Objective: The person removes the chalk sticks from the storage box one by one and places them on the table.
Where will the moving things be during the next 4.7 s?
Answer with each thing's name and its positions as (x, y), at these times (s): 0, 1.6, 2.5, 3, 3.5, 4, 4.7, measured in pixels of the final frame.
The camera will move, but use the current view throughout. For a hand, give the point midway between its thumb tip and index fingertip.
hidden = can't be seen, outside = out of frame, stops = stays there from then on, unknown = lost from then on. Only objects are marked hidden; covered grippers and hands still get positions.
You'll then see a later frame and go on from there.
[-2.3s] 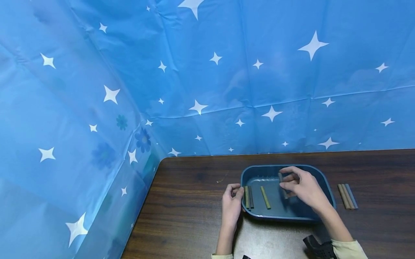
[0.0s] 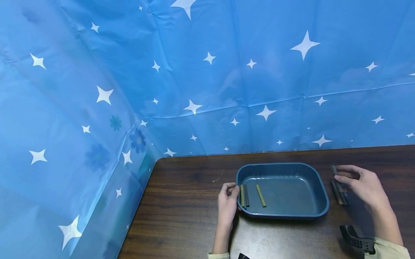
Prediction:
gray chalk stick: (337, 178) (349, 192) stops
yellow-green chalk stick: (261, 195) (261, 195) (261, 195) (261, 195) (261, 195) (260, 194) (251, 196)
right hand: (323, 168) (339, 178) (328, 161) (300, 160) (262, 175) (248, 185) (242, 188)

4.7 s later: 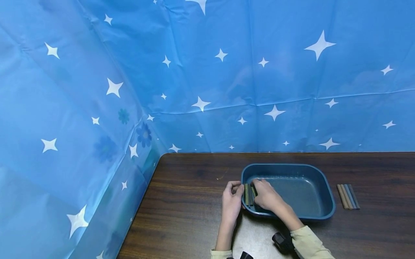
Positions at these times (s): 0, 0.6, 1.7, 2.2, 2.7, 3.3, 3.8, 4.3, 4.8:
yellow-green chalk stick: (255, 196) (254, 195) (262, 185) (275, 179) (286, 178) (296, 176) (308, 176) (317, 178) (328, 178)
right hand: (246, 187) (245, 187) (252, 177) (263, 169) (274, 168) (284, 164) (295, 162) (302, 165) (312, 165)

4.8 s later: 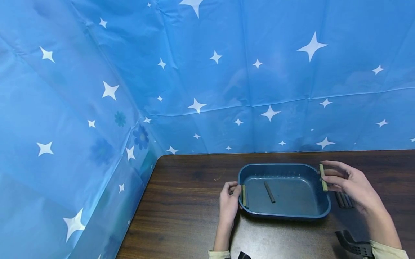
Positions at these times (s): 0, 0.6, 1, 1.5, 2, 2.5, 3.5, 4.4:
yellow-green chalk stick: (323, 177) (338, 178) (350, 182) (354, 191) (353, 193) stops
right hand: (308, 165) (323, 167) (339, 172) (344, 180) unknown

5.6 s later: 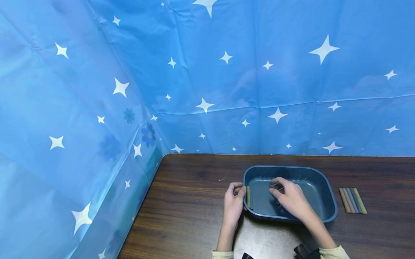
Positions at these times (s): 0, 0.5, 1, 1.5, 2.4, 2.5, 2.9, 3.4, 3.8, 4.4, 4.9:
olive-yellow chalk stick: (248, 197) (248, 197) (248, 197) (248, 197) (251, 196) (252, 195) (259, 188) (276, 184) (287, 183) (300, 183) (308, 184)
dark brown chalk stick: (276, 196) (275, 196) (268, 196) (256, 200) (263, 199) (263, 199) (267, 198) stops
right hand: (260, 182) (261, 183) (255, 184) (245, 187) (243, 186) (243, 185) (249, 179) (265, 173) (274, 172) (286, 171) (293, 171)

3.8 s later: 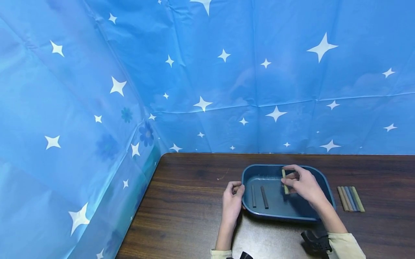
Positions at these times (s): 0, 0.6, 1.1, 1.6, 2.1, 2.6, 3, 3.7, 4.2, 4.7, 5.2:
olive-yellow chalk stick: (285, 181) (299, 182) (306, 183) (320, 181) (332, 182) (344, 183) (352, 183) (364, 189) (366, 193) (363, 199) (363, 199)
right hand: (272, 171) (284, 170) (292, 169) (304, 168) (315, 168) (327, 170) (338, 172) (351, 178) (354, 182) (350, 186) (350, 183)

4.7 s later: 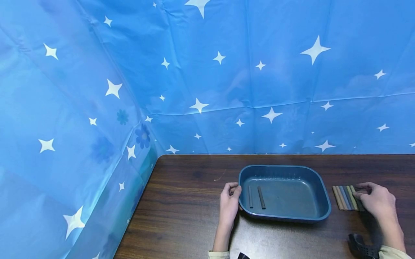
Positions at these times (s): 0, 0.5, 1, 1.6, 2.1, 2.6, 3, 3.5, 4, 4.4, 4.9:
dark brown chalk stick: (261, 198) (261, 198) (261, 198) (261, 198) (261, 198) (261, 200) (251, 200) hidden hidden hidden (250, 201)
right hand: (345, 185) (345, 183) (324, 170) (280, 175) (255, 183) (246, 185) (240, 188) stops

